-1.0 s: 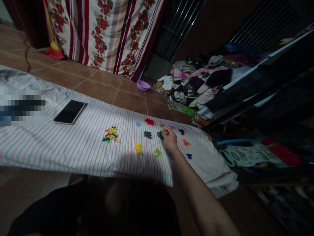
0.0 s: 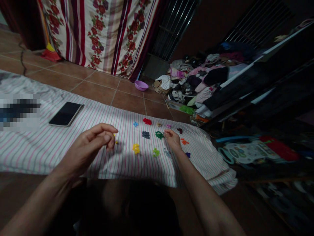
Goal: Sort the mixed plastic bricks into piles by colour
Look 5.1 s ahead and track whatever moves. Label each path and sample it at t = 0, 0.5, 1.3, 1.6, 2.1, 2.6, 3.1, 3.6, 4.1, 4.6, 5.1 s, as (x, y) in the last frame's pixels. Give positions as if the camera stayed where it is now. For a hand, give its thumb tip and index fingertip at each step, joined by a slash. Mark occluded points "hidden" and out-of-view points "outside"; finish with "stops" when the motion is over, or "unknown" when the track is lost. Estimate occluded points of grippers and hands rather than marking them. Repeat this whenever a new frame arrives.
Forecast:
small dark green brick: hidden hidden hidden (113, 135) (114, 134) (137, 131) (162, 134) (161, 133) hidden hidden hidden
right hand: (165, 134)/(163, 132) (145, 133)/(143, 132) (114, 137)/(112, 137) (115, 137)/(113, 137) (119, 137)/(113, 136) (139, 133)/(136, 131) (164, 135)/(161, 133) (163, 134)/(160, 132) (163, 134)/(159, 132) (155, 136)/(154, 132) (158, 135)/(155, 133)

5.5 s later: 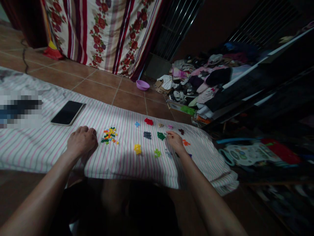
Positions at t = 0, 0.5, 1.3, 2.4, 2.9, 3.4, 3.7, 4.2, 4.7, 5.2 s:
left hand: (92, 136)/(92, 134) (92, 136)/(92, 134) (105, 154)/(94, 140) (115, 135)/(117, 134) (117, 143)/(120, 136) (118, 142)/(119, 133) (115, 137)/(119, 133) (106, 128)/(110, 125) (97, 133)/(100, 125) (97, 133)/(100, 126)
right hand: (169, 136)/(165, 133) (168, 140)/(164, 136) (133, 176)/(126, 175) (127, 174)/(119, 177) (124, 168)/(118, 169) (119, 142)/(116, 138) (119, 142)/(117, 138) (121, 143)/(118, 139) (120, 143)/(117, 139) (104, 140)/(106, 130)

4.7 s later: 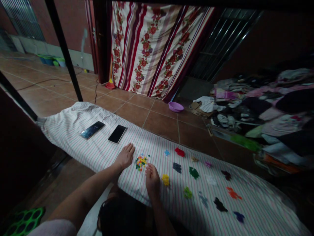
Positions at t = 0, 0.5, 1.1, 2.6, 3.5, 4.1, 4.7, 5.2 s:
left hand: (133, 154)/(136, 147) (133, 154)/(135, 148) (133, 155)/(135, 148) (132, 155)/(135, 148) (132, 154)/(135, 148) (132, 154)/(135, 148) (132, 154)/(135, 149) (139, 164)/(140, 154)
right hand: (150, 169)/(147, 164) (138, 162)/(139, 153) (133, 163)/(134, 156) (138, 157)/(137, 155) (137, 162)/(138, 154) (140, 157)/(137, 158) (151, 159)/(147, 154) (150, 159)/(148, 152)

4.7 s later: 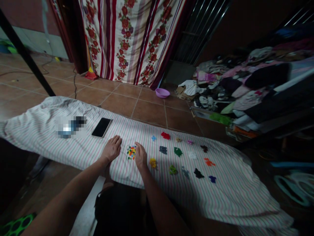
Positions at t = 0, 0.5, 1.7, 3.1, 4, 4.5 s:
small dark green brick: hidden hidden hidden (133, 145) (138, 145) (160, 146)
left hand: (120, 145)/(122, 140) (127, 154)/(127, 144) (126, 155)/(125, 146) (123, 153)/(124, 148) stops
right hand: (138, 147)/(135, 143) (137, 147)/(135, 141) (141, 147)/(138, 142) (136, 147)/(132, 146) (139, 148)/(137, 145) (161, 149)/(159, 145)

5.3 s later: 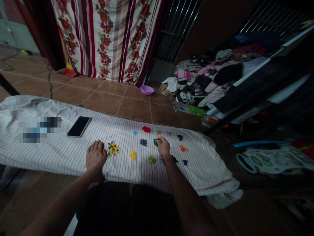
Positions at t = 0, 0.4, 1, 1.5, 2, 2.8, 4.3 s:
small dark green brick: hidden hidden hidden hidden (118, 149) (126, 143) (158, 141)
right hand: (158, 141)/(156, 140) (160, 140)/(156, 139) (123, 149)/(119, 148) (121, 150)/(116, 149) (120, 150)/(118, 149) (127, 145)/(125, 143) (160, 142)/(156, 140)

